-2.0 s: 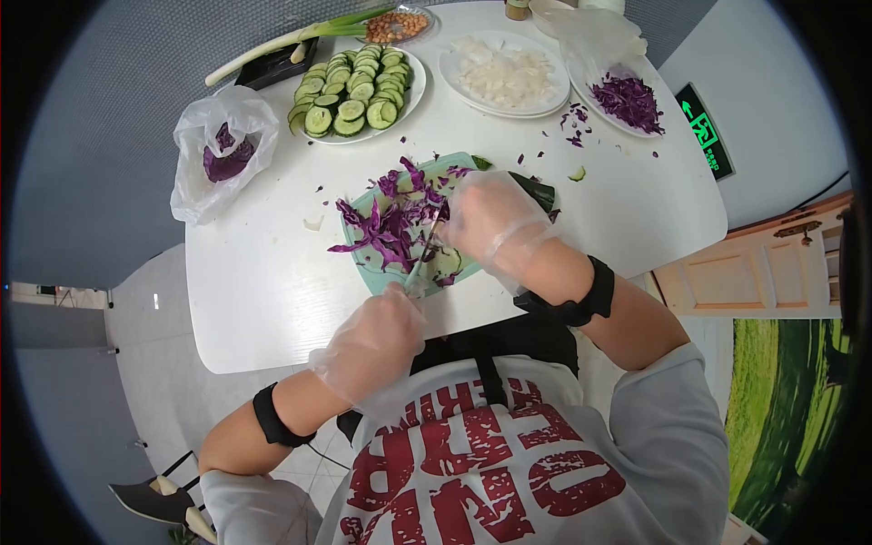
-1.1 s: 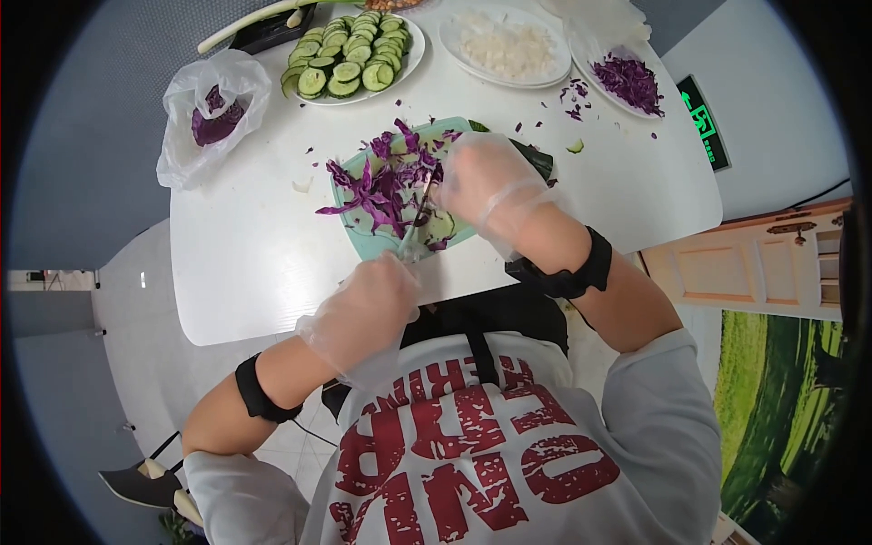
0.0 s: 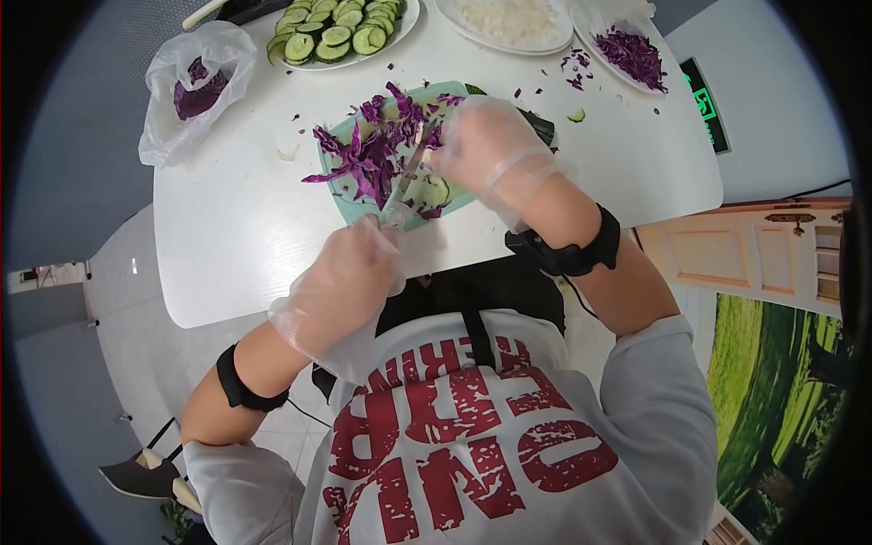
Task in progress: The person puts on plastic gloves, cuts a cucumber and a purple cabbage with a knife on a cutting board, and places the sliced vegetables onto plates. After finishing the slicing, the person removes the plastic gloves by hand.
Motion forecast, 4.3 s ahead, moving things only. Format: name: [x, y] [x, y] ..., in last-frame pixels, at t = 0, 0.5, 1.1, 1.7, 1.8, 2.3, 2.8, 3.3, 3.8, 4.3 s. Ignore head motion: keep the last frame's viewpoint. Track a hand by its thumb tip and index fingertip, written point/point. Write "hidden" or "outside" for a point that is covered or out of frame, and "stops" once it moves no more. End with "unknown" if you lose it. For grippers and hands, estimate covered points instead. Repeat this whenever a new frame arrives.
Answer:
knife with pale green handle: [402, 187] [398, 188] [405, 190] [403, 171] [408, 169] [416, 183] stops
left hand: [380, 264]/[379, 249] [380, 275]/[377, 250] [379, 259]/[382, 249] [385, 227]/[375, 244] [390, 226]/[382, 244] [403, 226]/[391, 251] [413, 235]/[396, 247] [415, 234]/[399, 249] [416, 236]/[398, 248] [407, 243]/[395, 251]
right hand: [429, 155]/[461, 151] [435, 156]/[464, 157] [441, 161]/[455, 160] [441, 156]/[464, 164] [440, 156]/[464, 163] [454, 156]/[466, 163] [444, 156]/[463, 164] stops

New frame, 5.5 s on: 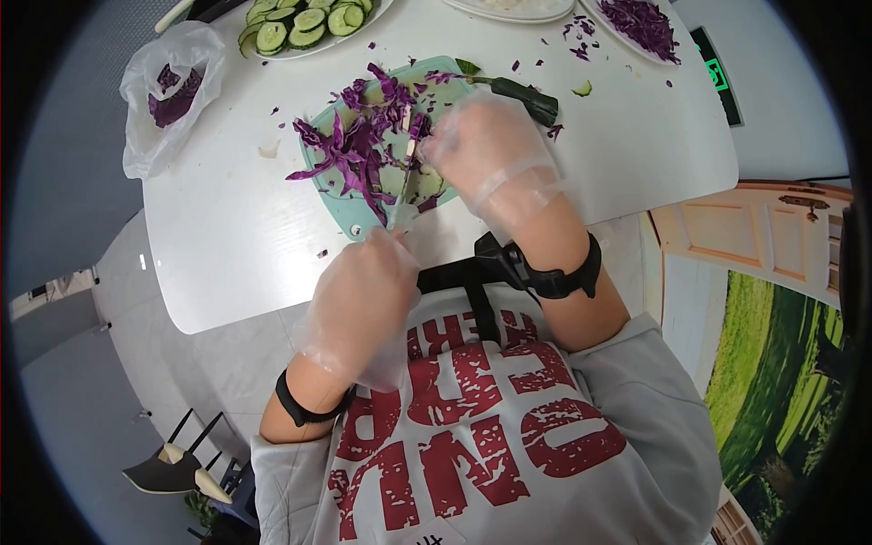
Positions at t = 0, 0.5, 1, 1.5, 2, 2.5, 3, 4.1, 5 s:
knife with pale green handle: [405, 188] [401, 193] [396, 196] [392, 196] [397, 177] [345, 185] [394, 191] [404, 187] [404, 185]
left hand: [392, 262]/[383, 260] [384, 277]/[382, 265] [378, 280]/[378, 260] [368, 282]/[369, 262] [374, 242]/[369, 236] [346, 249]/[339, 257] [384, 246]/[368, 257] [389, 245]/[370, 252] [383, 257]/[371, 251]

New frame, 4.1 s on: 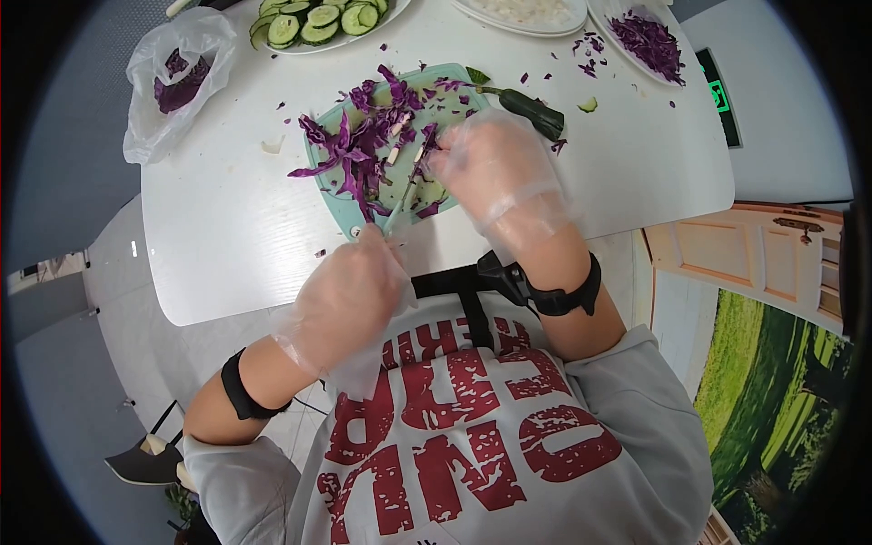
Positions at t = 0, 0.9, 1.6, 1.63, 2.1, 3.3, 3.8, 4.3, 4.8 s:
knife with pale green handle: [407, 191] [407, 189] [407, 184] [408, 181] [404, 182] [400, 174] [398, 171] [399, 148] [394, 182]
left hand: [389, 248]/[369, 254] [382, 260]/[370, 253] [369, 252]/[369, 247] [370, 252]/[370, 245] [370, 249]/[365, 248] [356, 248]/[361, 237] [367, 247]/[372, 233] [369, 219]/[377, 204] [360, 255]/[361, 248]

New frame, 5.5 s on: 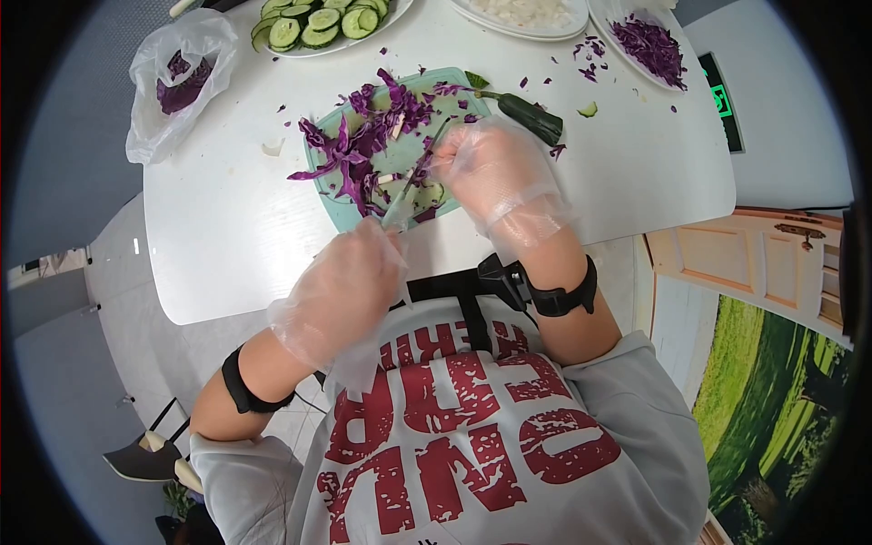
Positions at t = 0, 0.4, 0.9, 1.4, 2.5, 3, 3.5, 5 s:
knife with pale green handle: [409, 185] [407, 189] [406, 190] [402, 199] [401, 201] [396, 203] [397, 206] [405, 195]
left hand: [381, 253]/[370, 254] [375, 260]/[374, 256] [368, 269]/[372, 261] [370, 266]/[375, 260] [374, 264]/[376, 255] [374, 272]/[373, 263] [375, 276]/[377, 263] [383, 267]/[389, 249]

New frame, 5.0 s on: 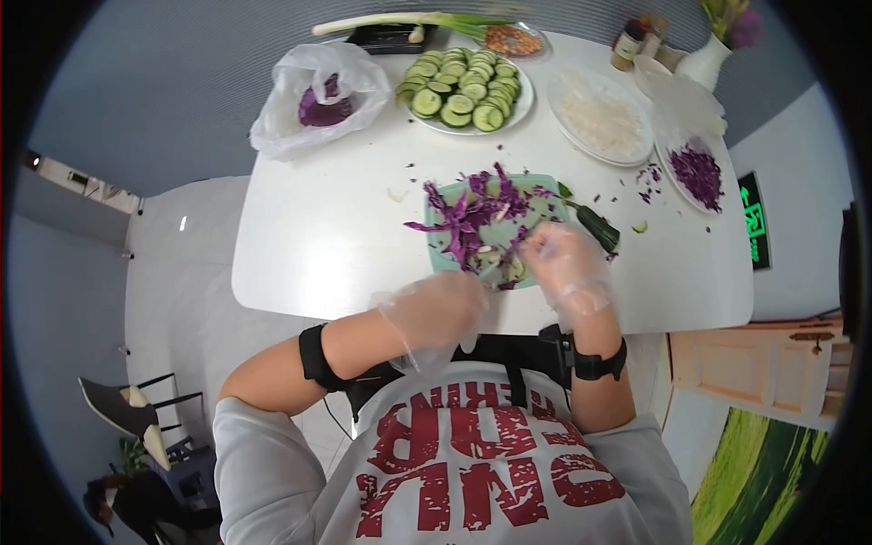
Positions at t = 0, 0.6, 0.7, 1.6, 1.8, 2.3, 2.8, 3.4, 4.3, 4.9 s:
knife with pale green handle: [496, 266] [497, 268] [501, 262] [497, 263] [488, 267] [478, 265] [501, 255] [493, 250] [497, 250] [499, 257]
left hand: [465, 316]/[470, 305] [464, 326]/[468, 313] [468, 321]/[470, 307] [460, 319]/[460, 307] [452, 325]/[456, 312] [442, 319]/[450, 307] [476, 294]/[488, 277] [463, 279]/[462, 261] [468, 276]/[458, 274] [478, 287]/[460, 287]

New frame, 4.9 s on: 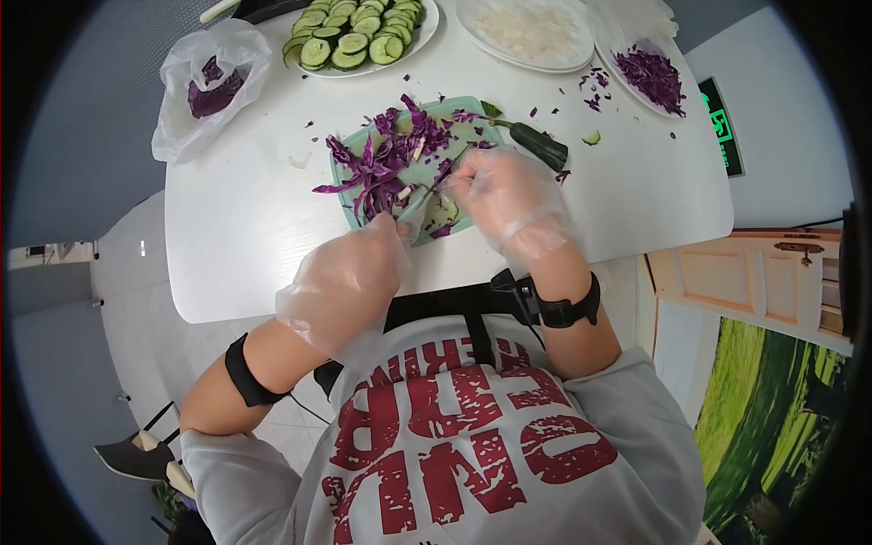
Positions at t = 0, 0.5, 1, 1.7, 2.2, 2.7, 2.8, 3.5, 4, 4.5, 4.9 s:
knife with pale green handle: [420, 203] [417, 202] [412, 200] [418, 196] [407, 204] [399, 215] [407, 208] [404, 212] [399, 213] [414, 210] [417, 209]
left hand: [402, 244]/[382, 248] [396, 238]/[377, 245] [394, 237]/[373, 247] [391, 236]/[378, 237] [385, 241]/[364, 249] [364, 259]/[350, 274] [377, 250]/[359, 259] [385, 252]/[363, 263] [379, 255]/[358, 267] [388, 243]/[366, 258] [388, 240]/[369, 254]
right hand: [455, 187]/[463, 186] [454, 185]/[464, 188] [452, 185]/[464, 189] [453, 184]/[464, 188] [454, 185]/[464, 189] [454, 182]/[465, 186] [454, 182]/[465, 187] [454, 183]/[463, 187] [470, 195]/[471, 180] [476, 194]/[486, 192] [468, 192]/[482, 191]

